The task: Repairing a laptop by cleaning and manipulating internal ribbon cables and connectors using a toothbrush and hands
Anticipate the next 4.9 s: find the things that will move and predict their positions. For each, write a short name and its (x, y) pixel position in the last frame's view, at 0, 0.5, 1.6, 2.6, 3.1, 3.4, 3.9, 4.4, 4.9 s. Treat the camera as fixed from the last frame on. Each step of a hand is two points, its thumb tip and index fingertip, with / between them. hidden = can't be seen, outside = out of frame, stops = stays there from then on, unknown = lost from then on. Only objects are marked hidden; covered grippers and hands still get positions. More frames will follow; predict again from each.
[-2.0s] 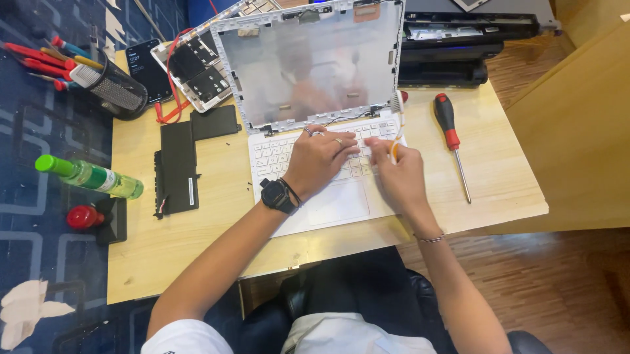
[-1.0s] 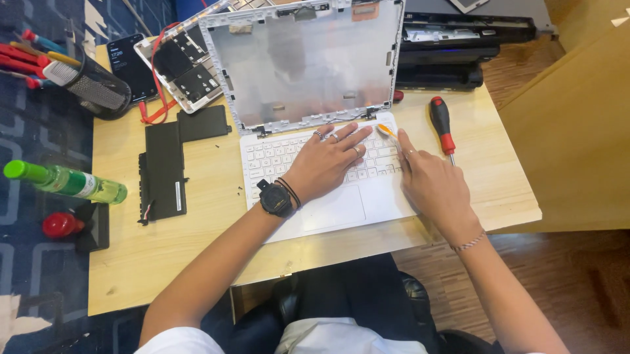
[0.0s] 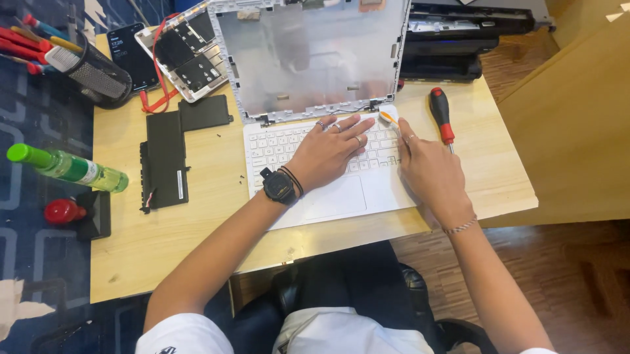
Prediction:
orange and white toothbrush: (401, 136) (402, 140) (387, 125) (365, 118) (413, 102) (407, 106) (417, 102) (422, 104) (406, 114)
left hand: (365, 148)/(360, 147) (365, 149)/(361, 146) (350, 124)/(365, 126) (330, 121)/(345, 128) (326, 99)/(355, 115) (331, 105)/(350, 119) (334, 108)/(349, 118) (338, 113)/(350, 120) (349, 124)/(356, 130)
right hand: (403, 142)/(401, 123) (402, 147)/(398, 134) (366, 128)/(364, 131) (344, 123)/(336, 114) (394, 115)/(396, 114) (386, 119)/(389, 120) (387, 122)/(399, 116) (390, 117)/(396, 113) (393, 124)/(393, 118)

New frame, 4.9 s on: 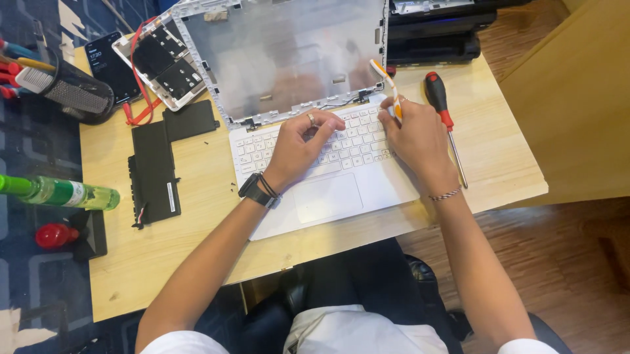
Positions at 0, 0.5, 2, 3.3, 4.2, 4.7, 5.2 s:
orange and white toothbrush: (397, 104) (388, 100) (420, 122) (400, 127) stops
left hand: (335, 122)/(343, 128) (337, 123)/(340, 131) (354, 148)/(347, 148) stops
right hand: (384, 116)/(384, 109) (380, 110)/(388, 105) (415, 127)/(422, 101) (403, 133)/(388, 110) (412, 139)/(397, 116) (405, 136)/(391, 112) (405, 138)/(390, 114)

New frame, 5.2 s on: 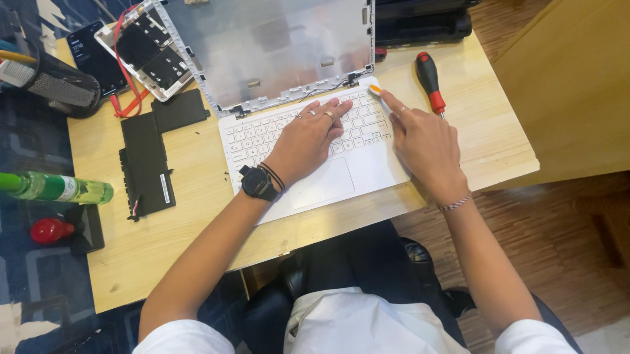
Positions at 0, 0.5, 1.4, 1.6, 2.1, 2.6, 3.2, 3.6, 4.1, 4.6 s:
orange and white toothbrush: (392, 110) (395, 112) (399, 116) (390, 113) (393, 115) (395, 123) (355, 118) (408, 92) (407, 76) (403, 75)
left hand: (344, 131)/(336, 133) (345, 132)/(336, 134) (345, 131)/(335, 132) (345, 129)/(334, 133) (345, 132)/(333, 132) (345, 130)/(334, 132) (335, 120)/(339, 114) (332, 112)/(340, 96) (324, 107)/(334, 99) (322, 106)/(333, 101)
right hand: (396, 117)/(381, 94) (403, 116)/(384, 94) (405, 123)/(387, 96) (395, 116)/(379, 93) (398, 118)/(382, 94) (398, 127)/(384, 103) (333, 117)/(326, 117) (381, 98)/(378, 101) (382, 85)/(382, 89) (376, 89)/(381, 87)

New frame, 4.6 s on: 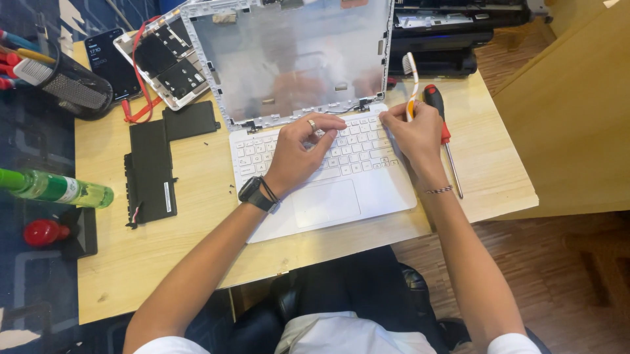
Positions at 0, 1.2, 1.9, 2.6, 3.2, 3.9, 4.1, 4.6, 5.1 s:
orange and white toothbrush: (411, 106) (390, 128) (390, 121) (386, 113) (385, 117) (423, 118) (417, 104) (386, 144) (381, 145)
left hand: (335, 131)/(346, 127) (348, 153)/(352, 132) (348, 152)/(351, 130) (347, 152)/(352, 128) (347, 152)/(352, 129) (350, 150)/(354, 135) (350, 150)/(354, 136) (353, 147)/(350, 143) (351, 144)/(344, 145)
right hand: (384, 117)/(389, 116) (379, 131)/(388, 122) (376, 126)/(391, 122) (374, 129)/(390, 118) (376, 130)/(388, 132) (381, 133)/(392, 127) (388, 127)/(390, 115) (356, 152)/(353, 144) (382, 146)/(375, 127)

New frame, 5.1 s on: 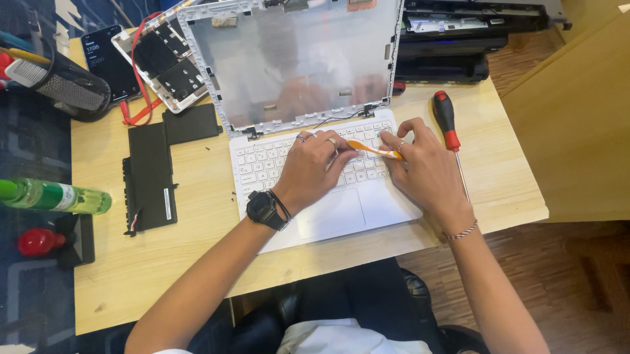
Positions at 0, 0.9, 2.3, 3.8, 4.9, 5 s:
orange and white toothbrush: (386, 153) (384, 143) (407, 150) (403, 158) (411, 108) (410, 106)
left hand: (355, 152)/(348, 153) (353, 149)/(349, 151) (363, 166)/(368, 162) (369, 159)/(361, 158) (356, 143)/(367, 134) (356, 143)/(367, 134)
right hand: (387, 155)/(381, 135) (379, 147)/(388, 135) (408, 158)/(405, 139) (382, 163)/(384, 155) (389, 136)/(393, 139) (389, 137)/(394, 139)

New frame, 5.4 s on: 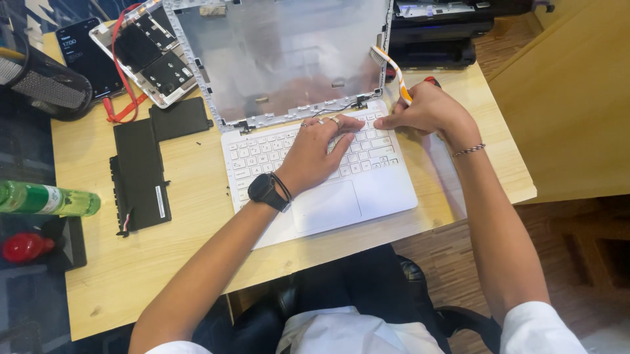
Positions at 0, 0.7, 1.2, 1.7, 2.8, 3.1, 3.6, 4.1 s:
orange and white toothbrush: (404, 89) (406, 89) (400, 93) (408, 99) (362, 127) (361, 124) (401, 103) (390, 126)
left hand: (351, 135)/(361, 125) (351, 143)/(368, 124) (341, 153)/(378, 129) (344, 133)/(361, 100) (327, 131)/(329, 130) (329, 131)/(332, 129) (346, 126)/(346, 109) (353, 139)/(348, 136)
right hand: (381, 130)/(398, 124) (383, 127)/(389, 120) (377, 124)/(396, 127) (390, 119)/(391, 115) (368, 135)/(363, 124) (368, 132)/(365, 124) (362, 117)/(367, 114) (388, 126)/(393, 100)

